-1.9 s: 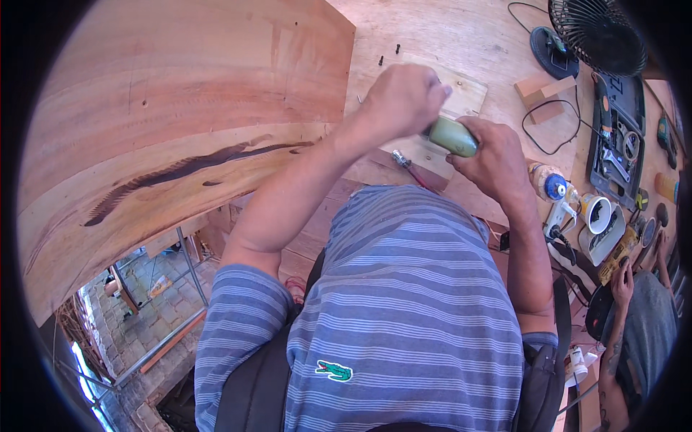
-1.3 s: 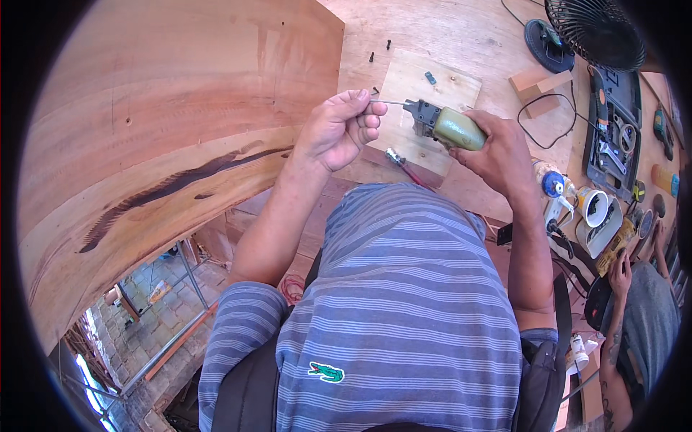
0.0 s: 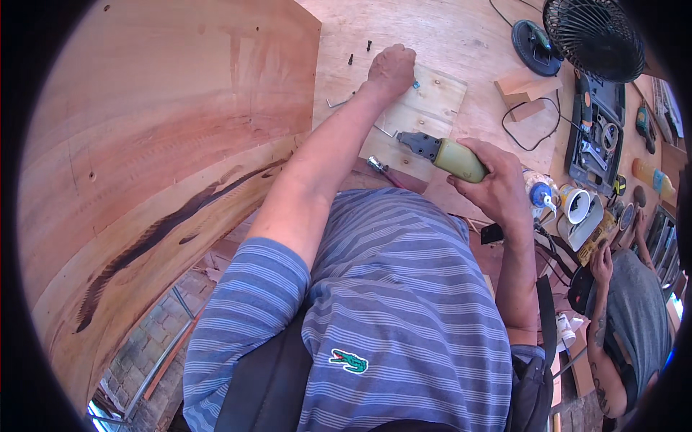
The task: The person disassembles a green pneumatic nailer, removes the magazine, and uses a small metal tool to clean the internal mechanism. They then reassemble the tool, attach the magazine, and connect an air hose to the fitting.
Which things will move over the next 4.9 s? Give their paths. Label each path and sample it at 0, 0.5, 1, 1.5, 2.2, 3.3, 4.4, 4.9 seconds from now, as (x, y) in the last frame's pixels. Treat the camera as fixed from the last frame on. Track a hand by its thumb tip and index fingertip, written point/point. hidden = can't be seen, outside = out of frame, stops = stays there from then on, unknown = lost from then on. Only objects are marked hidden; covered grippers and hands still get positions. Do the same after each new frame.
black metal nose plate: (418, 144) (420, 142) (423, 149) (412, 144) (382, 112) (388, 108) (395, 106) (395, 106)
left hand: (412, 64)/(409, 62) (362, 83)/(359, 75) (419, 163)/(433, 136) (412, 160)/(420, 131) (383, 123)/(386, 104) (387, 118)/(390, 99) (408, 131)/(410, 127) (407, 134)/(410, 129)

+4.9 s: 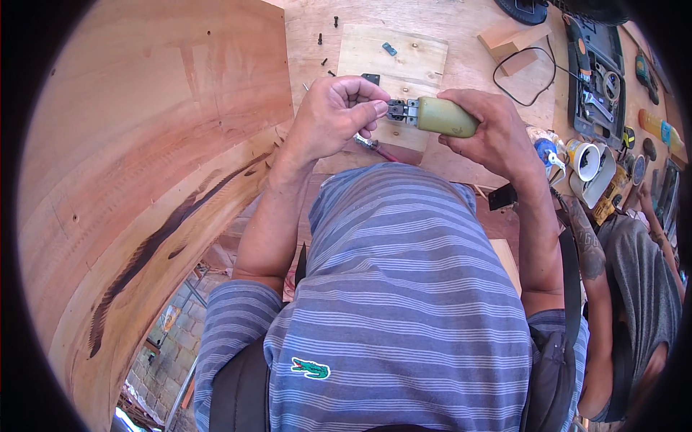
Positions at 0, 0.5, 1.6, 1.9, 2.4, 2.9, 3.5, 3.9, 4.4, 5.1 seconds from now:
green pneumatic nailer: (437, 116) (436, 108) (441, 90) (441, 84) (439, 78) (440, 89) (443, 76) (466, 62) (480, 61) (500, 33)
red air hose with metal coupler: (382, 151) (382, 151) (382, 151) (382, 151) (382, 151) (382, 151) (382, 151) (382, 151) (385, 155) (374, 179)
left hand: (384, 106)/(388, 100) (373, 94)/(384, 90) (410, 86)/(404, 68) (415, 80)/(410, 54) (406, 57)/(402, 47) (403, 57)/(400, 54) (399, 51)/(396, 41) (356, 100)/(354, 106) (378, 137)/(371, 149) (373, 98)/(380, 78)
right hand: (448, 137)/(443, 99) (452, 133)/(444, 92) (455, 116)/(452, 76) (453, 107)/(454, 72) (460, 80)/(466, 55) (455, 95)/(431, 74) (430, 84)/(413, 66) (452, 67)/(441, 48) (474, 60)/(458, 37) (509, 27)/(489, 1)

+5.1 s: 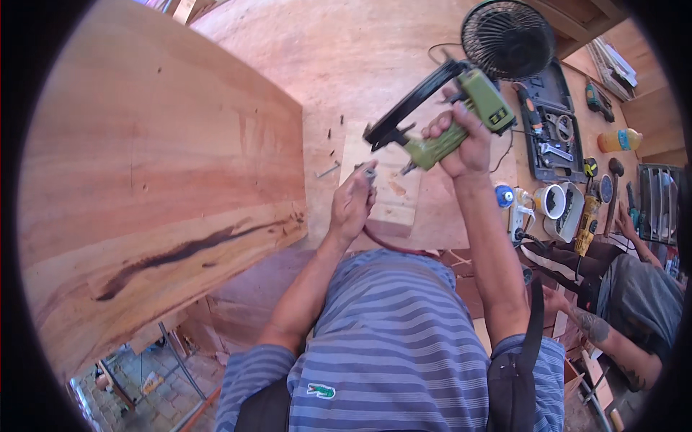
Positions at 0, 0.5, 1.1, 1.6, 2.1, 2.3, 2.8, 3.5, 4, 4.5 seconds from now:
green pneumatic nailer: (452, 113) (421, 111) (414, 105) (413, 101) (420, 97) (410, 102) (413, 104) (398, 106) (401, 106) (410, 116)
red air hose with metal coupler: (370, 234) (368, 243) (374, 232) (379, 230) (375, 230) (361, 236) (365, 239) (370, 236) (370, 233) (354, 206)
left hand: (368, 178)/(373, 164) (385, 181)/(387, 176) (391, 166)/(393, 172) (398, 160)/(394, 159) (388, 167)/(379, 168) (375, 168)/(368, 167) (370, 169)/(369, 157) (387, 170)/(385, 174) (392, 163)/(393, 161) (344, 157)/(324, 140)
right hand: (457, 106)/(443, 91) (428, 94)/(413, 86) (420, 94)/(408, 85) (416, 91)/(405, 83) (416, 87)/(405, 80) (411, 88)/(403, 83) (412, 90)/(402, 85) (400, 94)/(390, 91) (405, 94)/(394, 90) (406, 117)/(394, 108)

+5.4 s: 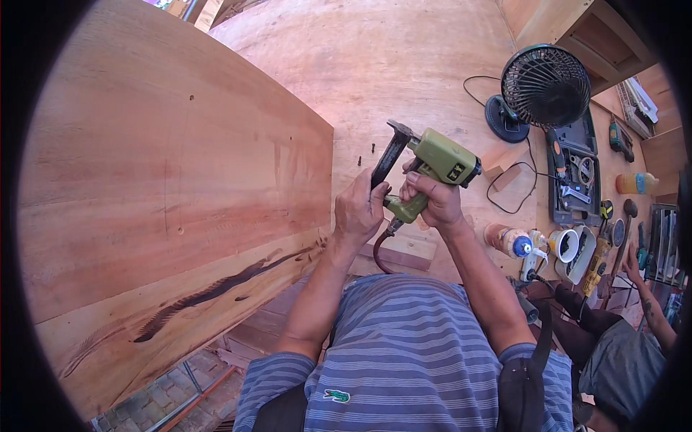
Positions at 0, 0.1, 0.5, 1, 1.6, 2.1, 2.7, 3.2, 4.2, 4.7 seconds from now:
left hand: (385, 181)/(378, 168) (385, 181)/(378, 168) (384, 181)/(379, 170) (385, 185)/(379, 174) (391, 190)/(384, 180) (393, 189)/(384, 186) (393, 190)/(385, 184) (394, 191)/(382, 191) (381, 181)/(381, 175) (381, 184)/(384, 176)
right hand: (409, 177)/(405, 166) (410, 176)/(406, 167) (412, 177)/(406, 165) (414, 178)/(405, 166) (426, 176)/(412, 165) (429, 179)/(410, 163) (429, 179)/(417, 171) (430, 177)/(413, 164) (429, 176)/(419, 161) (426, 184)/(414, 172)

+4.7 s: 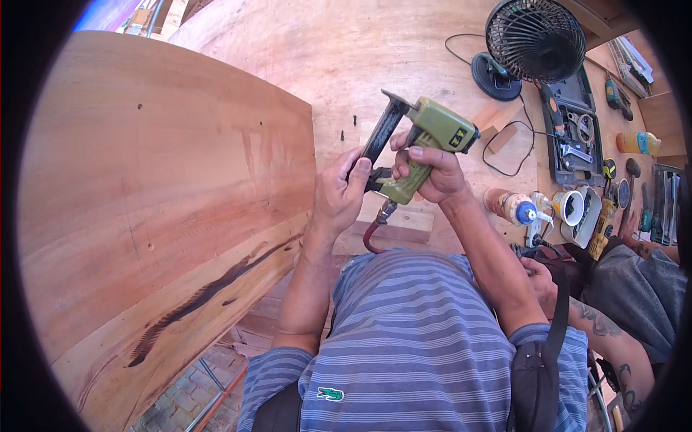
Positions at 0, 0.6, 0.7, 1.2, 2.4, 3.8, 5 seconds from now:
green pneumatic nailer: (419, 139) (424, 145) (424, 145) (415, 162) (397, 149) (377, 142) (389, 137)
left hand: (366, 158)/(369, 149) (374, 171)/(371, 159) (374, 172)/(370, 159) (356, 173)/(358, 157) (366, 156)/(356, 154) (353, 139)/(364, 144) (359, 142)/(351, 157)
right hand: (415, 152)/(400, 141) (423, 161)/(401, 143) (421, 163)/(400, 142) (392, 192)/(383, 159) (382, 175)/(379, 148) (363, 174)/(368, 146) (417, 145)/(422, 130)

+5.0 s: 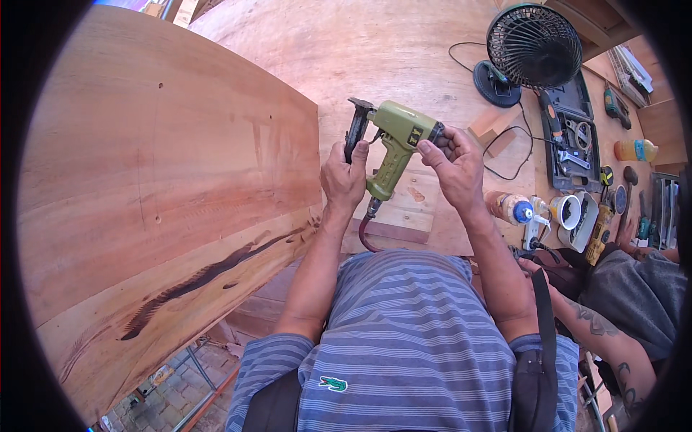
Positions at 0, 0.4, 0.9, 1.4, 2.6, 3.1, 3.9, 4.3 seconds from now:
green pneumatic nailer: (393, 137) (388, 142) (383, 147) (394, 161) (426, 156) stops
left hand: (364, 141)/(355, 156) (358, 145)/(350, 159) (355, 151)/(345, 164) (363, 173)/(343, 170) (398, 178)/(375, 170) (388, 179)/(368, 170) (389, 185)/(371, 174) (396, 190)/(378, 176)
right hand: (420, 144)/(425, 131) (419, 155)/(423, 136) (411, 163)/(420, 140) (430, 178)/(432, 143) (433, 172)/(409, 156) (415, 177)/(398, 158) (418, 183)/(402, 164) (426, 183)/(409, 165)

